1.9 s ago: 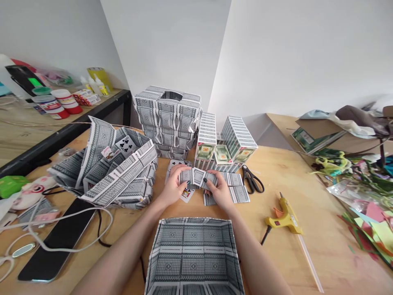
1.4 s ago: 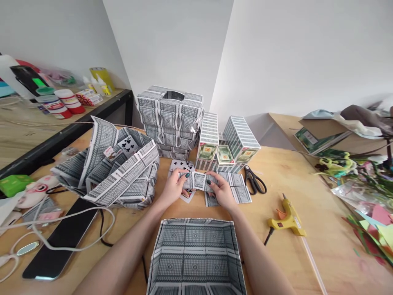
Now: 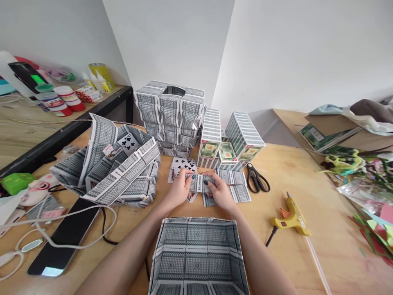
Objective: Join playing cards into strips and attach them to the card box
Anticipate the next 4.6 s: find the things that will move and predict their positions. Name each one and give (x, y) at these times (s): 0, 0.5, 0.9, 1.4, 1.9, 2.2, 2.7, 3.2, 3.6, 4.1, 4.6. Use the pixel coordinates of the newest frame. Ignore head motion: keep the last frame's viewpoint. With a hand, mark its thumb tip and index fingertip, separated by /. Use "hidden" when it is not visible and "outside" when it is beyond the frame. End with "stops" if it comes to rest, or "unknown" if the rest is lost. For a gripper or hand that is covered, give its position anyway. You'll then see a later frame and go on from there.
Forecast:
strip of joined playing cards: (200, 184) (198, 182) (199, 182) (198, 182) (209, 177) (215, 177) (213, 177) (212, 176) (213, 176) (212, 173) (212, 173)
small playing card scrap: hidden hidden hidden hidden hidden (196, 179) (195, 181) (173, 161) (169, 163) stops
left hand: (191, 179)/(193, 176) (193, 181)/(195, 170) (195, 182)/(197, 173) (195, 182)/(195, 174) (182, 174)/(183, 166) (182, 176)/(185, 163) (199, 186)/(201, 176) (169, 164)/(171, 163) (171, 166)/(170, 158) (188, 178)/(192, 169) (187, 177)/(190, 169)
right hand: (206, 182)/(203, 176) (206, 181)/(204, 173) (205, 181)/(204, 177) (206, 181)/(204, 176) (219, 178)/(222, 170) (225, 179)/(227, 171) (222, 180)/(221, 175) (220, 180)/(217, 177) (209, 182)/(210, 177) (213, 181)/(207, 181) (211, 182)/(206, 182)

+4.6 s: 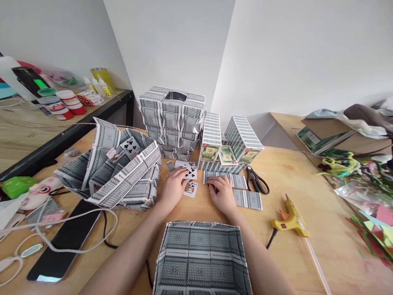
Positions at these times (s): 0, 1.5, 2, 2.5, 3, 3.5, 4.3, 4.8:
black-suit playing card: (187, 170) (205, 182) (202, 184) (203, 186) (203, 187) (203, 187) (203, 189) (204, 192)
left hand: (188, 179)/(191, 172) (203, 191)/(202, 172) (201, 188)/(199, 178) (200, 184)/(199, 185) (199, 184)/(199, 182) (199, 184)/(199, 184) (199, 186)/(199, 186) (202, 189)/(201, 190)
right hand: (212, 185)/(206, 185) (203, 191)/(207, 174) (202, 192)/(201, 181) (203, 188)/(202, 185) (204, 187)/(203, 188) (204, 186)/(205, 188) (204, 188)/(205, 189) (208, 183)/(210, 194)

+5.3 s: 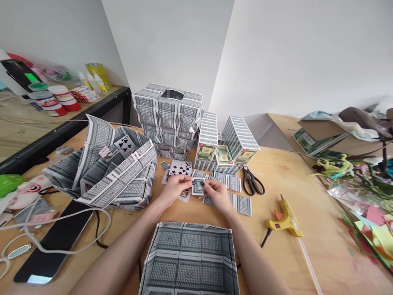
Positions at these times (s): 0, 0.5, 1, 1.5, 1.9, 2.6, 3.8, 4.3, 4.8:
left hand: (194, 184)/(194, 182) (196, 183)/(194, 188) (198, 185)/(194, 191) (199, 185)/(194, 191) (198, 185)/(195, 191) (198, 184)/(194, 191) (194, 180)/(193, 186) stops
right hand: (204, 184)/(202, 188) (203, 185)/(202, 189) (202, 183)/(204, 192) (202, 185)/(205, 194) (202, 185)/(205, 193) (201, 184)/(206, 197) (199, 185)/(200, 201) (198, 186)/(200, 200) (199, 185)/(202, 197)

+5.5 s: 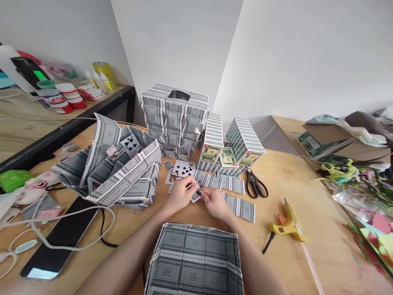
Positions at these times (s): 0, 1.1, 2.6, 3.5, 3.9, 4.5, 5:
black-suit playing card: (195, 193) (198, 180) (198, 181) (204, 179) (199, 180) (198, 180) (200, 182)
left hand: (197, 183)/(193, 190) (181, 176)/(179, 166) (173, 175)/(176, 163) (168, 173)/(171, 160) (185, 174)/(187, 166) (185, 171)/(188, 164) (195, 181)/(201, 176)
right hand: (201, 192)/(204, 202) (203, 188)/(203, 181) (203, 187)/(202, 182) (212, 180)/(205, 191) (206, 184)/(208, 192) (206, 183)/(207, 191) (204, 184)/(205, 190)

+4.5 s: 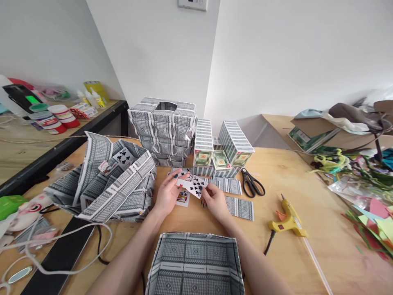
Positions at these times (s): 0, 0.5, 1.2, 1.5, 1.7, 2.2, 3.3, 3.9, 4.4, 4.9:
yellow hot glue gun: (290, 219) (290, 219) (290, 219) (290, 219) (290, 219) (290, 219) hidden (283, 210) (232, 196) (215, 196)
left hand: (179, 178)/(183, 171) (190, 187)/(196, 181) (192, 188)/(191, 188) (186, 184)/(186, 187) (188, 183)/(188, 186) (193, 190)/(193, 185) (190, 185)/(180, 184) (186, 186)/(186, 178) (185, 187)/(187, 181) (190, 190)/(192, 183)
right hand: (202, 188)/(204, 196) (200, 189)/(202, 195) (199, 189)/(199, 190) (201, 188)/(200, 187) stops

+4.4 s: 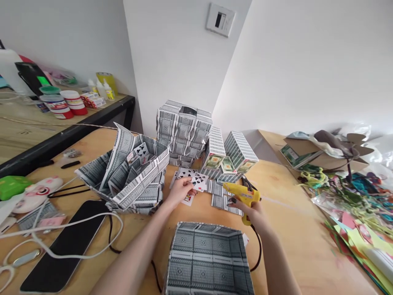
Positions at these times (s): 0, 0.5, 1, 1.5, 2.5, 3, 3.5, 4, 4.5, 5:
yellow hot glue gun: (243, 194) (226, 194) (226, 193) (227, 194) (227, 194) (228, 194) (229, 194) (228, 193) (229, 193) (240, 191)
right hand: (236, 201)/(234, 196) (223, 198)/(219, 201) (223, 196)/(221, 204) (222, 197)/(222, 206) (221, 197)/(222, 203) (223, 197)/(220, 199) (223, 196)/(224, 204) (223, 196)/(224, 205) (223, 195)/(225, 203) (237, 194)/(236, 195)

